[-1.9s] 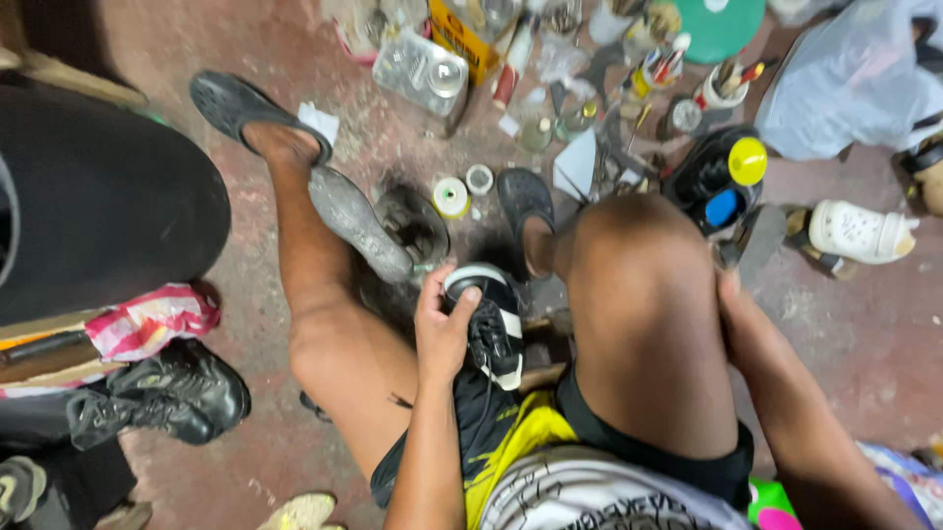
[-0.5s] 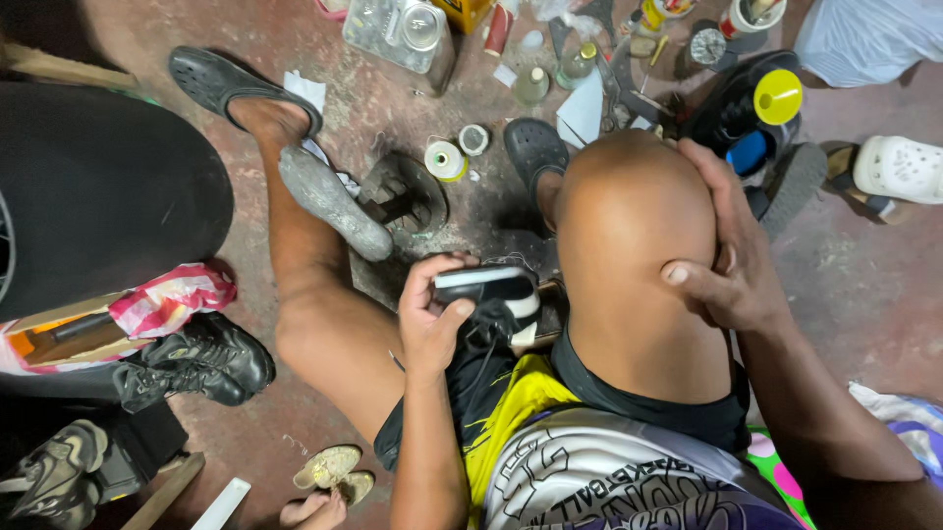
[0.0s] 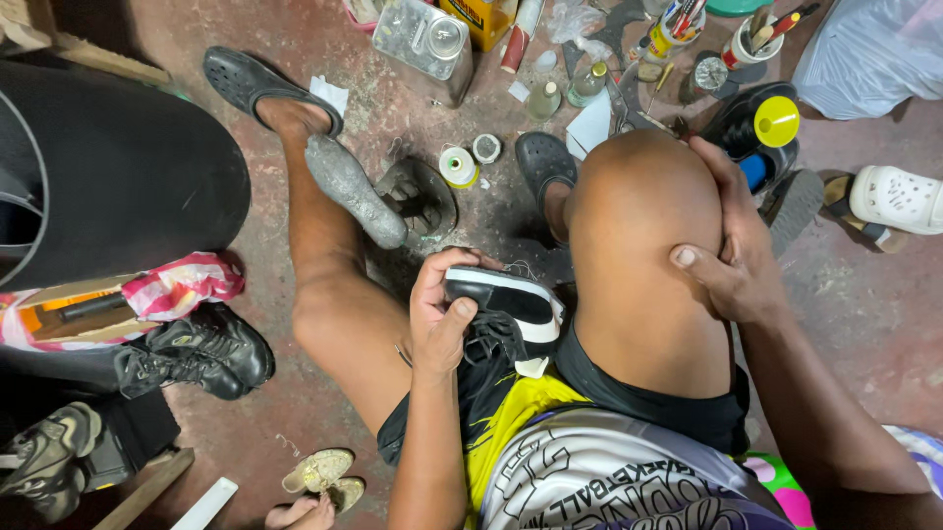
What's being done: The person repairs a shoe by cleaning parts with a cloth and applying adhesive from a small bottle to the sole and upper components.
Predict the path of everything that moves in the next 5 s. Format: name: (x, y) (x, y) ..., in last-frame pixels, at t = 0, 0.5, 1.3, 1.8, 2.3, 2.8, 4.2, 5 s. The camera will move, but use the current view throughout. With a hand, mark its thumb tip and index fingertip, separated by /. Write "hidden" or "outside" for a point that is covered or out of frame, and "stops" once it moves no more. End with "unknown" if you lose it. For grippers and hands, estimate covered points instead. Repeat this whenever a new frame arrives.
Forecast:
black and white sneaker: (504, 312) (499, 269) (489, 250) (495, 224) (484, 237) stops
crumpled white cloth: hidden hidden (651, 131) (651, 131) (626, 144) (609, 162) (546, 146) (589, 135)
large metal scissors: (625, 106) (625, 106) (625, 106) (625, 106) (625, 106) (625, 106) (624, 118) (629, 206)
left hand: (469, 306)/(472, 263) (502, 239)/(487, 220) (514, 223)/(502, 214) (504, 221)/(490, 201) (440, 258)/(431, 252) (445, 241)/(444, 234) (533, 163)/(541, 161) (568, 151)/(563, 139)
right hand: (674, 255)/(697, 146) (715, 205)/(649, 191) (604, 212)/(571, 219) (597, 201)/(570, 202) (607, 176)/(618, 166) (624, 171)/(627, 168) (616, 142)/(626, 141) (652, 241)/(637, 258)

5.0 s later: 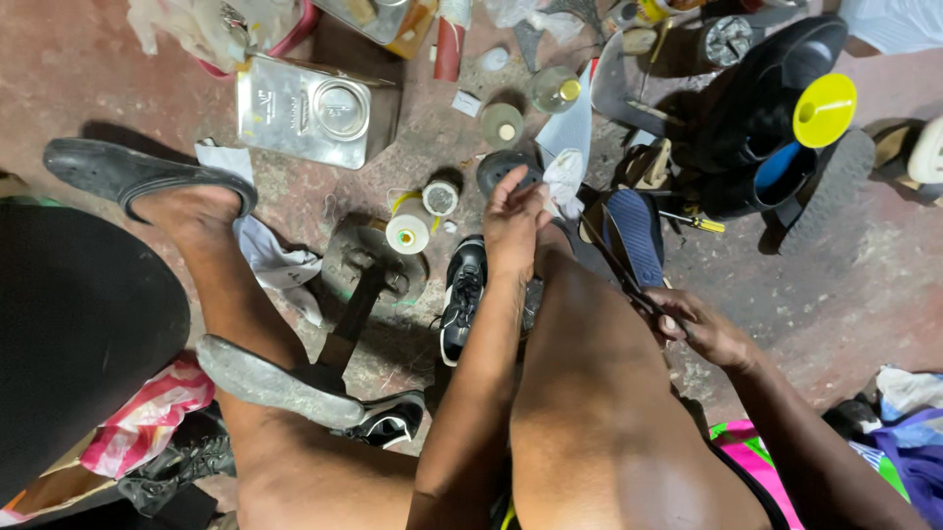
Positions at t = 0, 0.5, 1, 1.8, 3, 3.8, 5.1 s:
crumpled white cloth: (563, 180) (591, 181) (579, 172) (567, 182) (603, 201) (615, 208) (598, 133)
small white cloth scrap: hidden hidden hidden hidden hidden (584, 244) (562, 230)
large metal scissors: (626, 280) (621, 259) (623, 256) (616, 257) (609, 229) (611, 228) (648, 184)
left hand: (541, 192)/(533, 174) (560, 186)/(550, 174) (557, 184)/(547, 177) (553, 183)/(543, 182) (571, 208)/(560, 198) (582, 229)/(581, 225) (554, 226)/(555, 221)
right hand: (662, 325)/(645, 325) (652, 304)/(638, 318) (654, 306)/(621, 310) (648, 299)/(621, 308) (615, 280)/(622, 292) (619, 284)/(623, 294) (623, 224)/(634, 241)

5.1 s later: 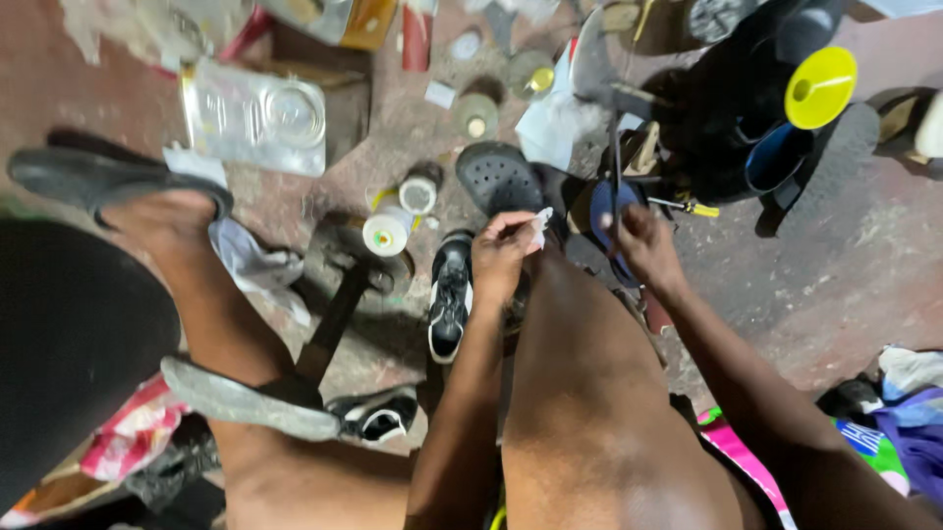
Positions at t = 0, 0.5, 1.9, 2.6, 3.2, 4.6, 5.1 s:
small white cloth scrap: (541, 225) (542, 223) (568, 195) (564, 176) (561, 158) (559, 163) (563, 72)
large metal scissors: (614, 184) (549, 136) stops
glass bottle with cream cap: (474, 116) (474, 116) (455, 125) (384, 120) stops
clear glass bottle with label: (530, 74) (530, 74) (530, 74) (516, 76) (512, 168) (525, 147) (486, 110)
yellow bottle cap: (541, 79) (541, 79) (541, 79) (535, 75) (536, 174) (540, 163) (529, 110)
left hand: (533, 223)/(533, 217) (534, 224)/(524, 213) (475, 138)/(435, 105) (417, 145)/(356, 130) (517, 195)/(490, 132) (508, 177)/(523, 104) (491, 140)/(467, 81)
right hand: (604, 215)/(618, 230) (575, 210)/(574, 180) (567, 188)/(564, 189) (515, 88)/(532, 60) (557, 168)/(545, 143) (528, 176)/(559, 161) (520, 87)/(544, 90)

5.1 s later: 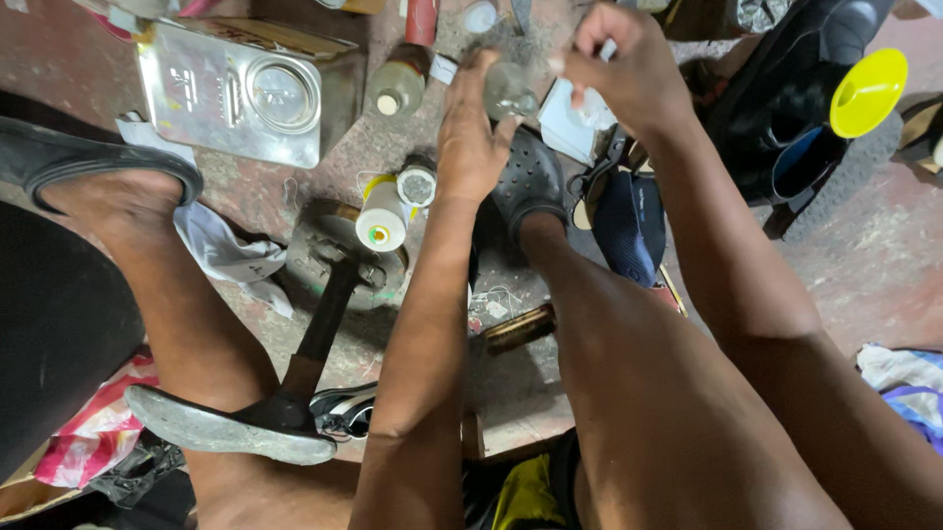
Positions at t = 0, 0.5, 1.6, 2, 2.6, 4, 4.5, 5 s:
small white cloth scrap: (604, 53) (577, 67) (534, 205) (538, 209) (562, 175) (541, 153) (542, 153) (574, 128)
clear glass bottle with label: (510, 88) (481, 96) (479, 99) (479, 99) (479, 99) (511, 208) (512, 212) (510, 136)
yellow bottle cap: (557, 90) (547, 31) stops
left hand: (508, 122)/(490, 52) (503, 122)/(458, 65) (531, 211)/(523, 198) (535, 218)/(527, 213) (518, 164)/(467, 123) (534, 237)/(494, 199) (535, 244)/(497, 208) (528, 158)/(495, 103)
right hand: (553, 66)/(579, 72) (570, 81)/(562, 56) (540, 200)/(531, 202) (542, 207)/(536, 202) (564, 172)/(562, 168) (544, 148)/(539, 146) (544, 148)/(538, 145) (577, 119)/(575, 116)

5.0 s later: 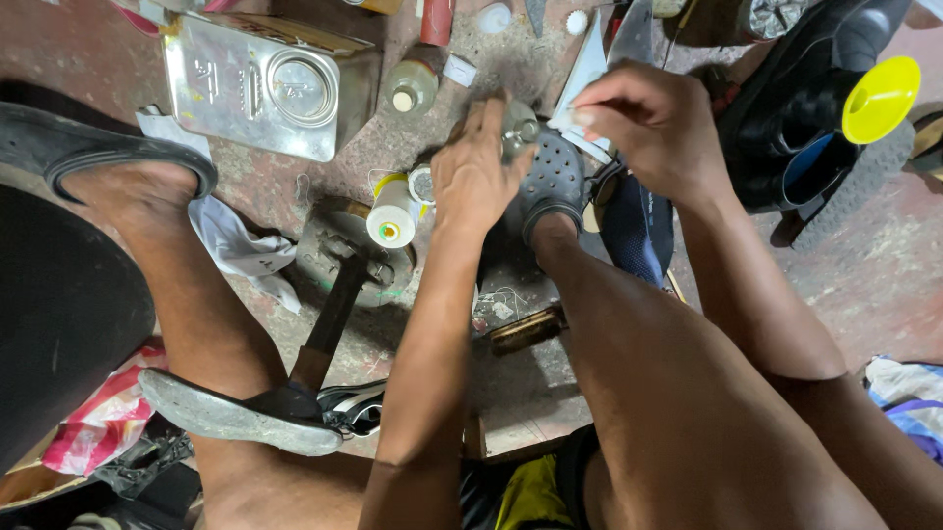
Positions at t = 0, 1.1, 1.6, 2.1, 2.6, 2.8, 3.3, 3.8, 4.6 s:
black and white sneaker: hidden (451, 324) (458, 374) outside hidden hidden outside outside hidden
small white cloth scrap: (578, 121) (618, 219) (728, 252) (836, 469) outside outside outside outside outside
clear glass bottle with label: (514, 130) outside stops
left hand: (532, 152)/(499, 97) (500, 258)/(454, 222) (469, 275)/(432, 252) outside outside outside outside outside outside
right hand: (582, 111)/(579, 109) (635, 220)/(631, 217) (733, 255)/(722, 253) (873, 493)/(845, 478) outside outside outside outside outside

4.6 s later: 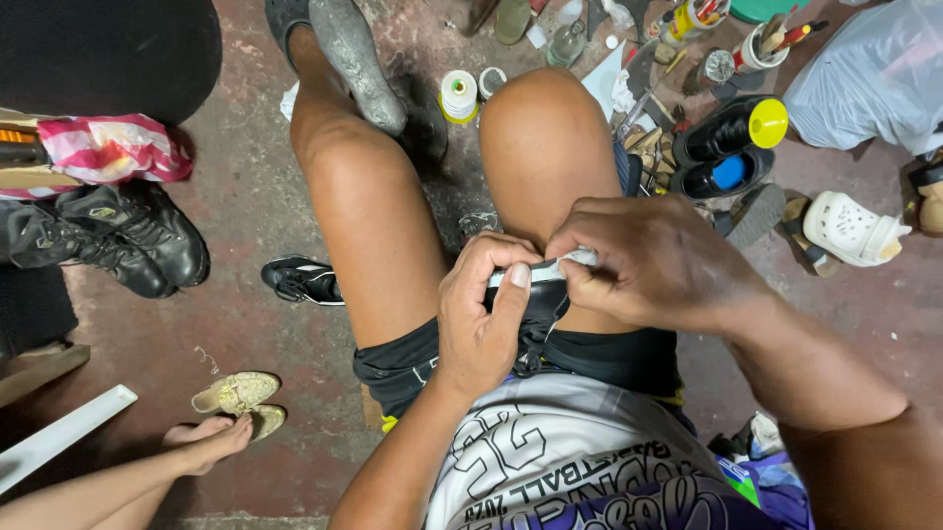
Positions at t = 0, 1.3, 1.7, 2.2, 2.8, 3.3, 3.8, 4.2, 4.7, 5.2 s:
black and white sneaker: (536, 306) (530, 312) (524, 317) (520, 320) (524, 329) (530, 334) (530, 325) (529, 329) (520, 326) (526, 321)
small white cloth scrap: (579, 259) (572, 260) (563, 269) (555, 276) (555, 296) (570, 299) (608, 245) (557, 290) (543, 290) (563, 279)
left hand: (521, 265)/(526, 262) (533, 268)/(527, 269) (529, 275)/(526, 265) (516, 279)/(514, 274) (506, 273)/(503, 286) (519, 276)/(515, 288) (515, 298)/(517, 290) (512, 288)/(504, 290) (511, 279)/(502, 284) (504, 270)/(504, 264)
right hand: (562, 271)/(563, 254) (560, 271)/(576, 253) (556, 282)/(578, 265) (547, 291)/(548, 268) (550, 302)/(542, 281) (542, 302)/(565, 291) (596, 250)/(594, 237) (556, 298)/(561, 279) (546, 291)/(544, 277) (541, 292)/(542, 272)

